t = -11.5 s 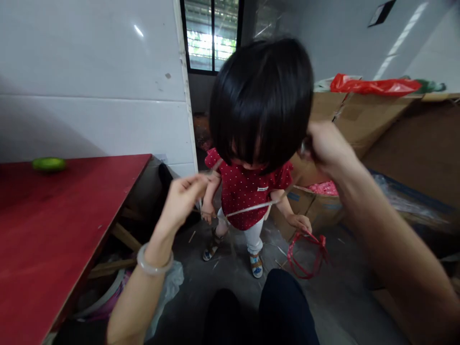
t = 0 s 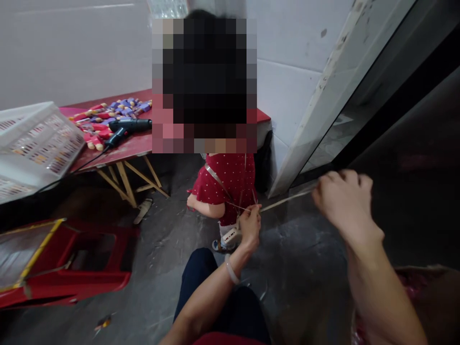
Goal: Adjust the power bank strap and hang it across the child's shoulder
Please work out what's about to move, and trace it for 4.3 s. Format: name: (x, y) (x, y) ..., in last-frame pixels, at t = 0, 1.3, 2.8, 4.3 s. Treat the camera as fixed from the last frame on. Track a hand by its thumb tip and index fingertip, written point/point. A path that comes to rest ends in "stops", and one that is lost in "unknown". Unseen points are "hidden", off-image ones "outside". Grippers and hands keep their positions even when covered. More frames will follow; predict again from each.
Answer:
cream power bank with ribbon strap: (230, 238) (228, 226) (222, 226) (258, 238)
left hand: (260, 202)/(260, 207) (258, 206)/(252, 213) (248, 208)/(251, 214) (273, 210)/(270, 215)
right hand: (316, 189)/(313, 192) (250, 203)/(261, 201) (260, 201)/(259, 210) (255, 169)/(257, 177)

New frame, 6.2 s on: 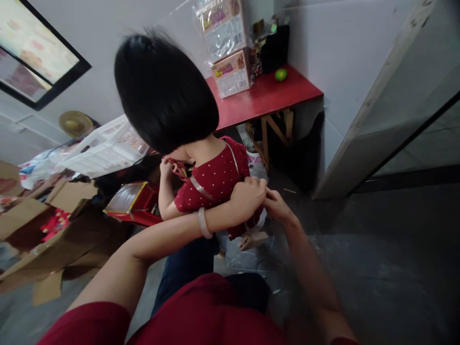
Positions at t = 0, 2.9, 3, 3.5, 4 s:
cream power bank with ribbon strap: (253, 240) (154, 279) stops

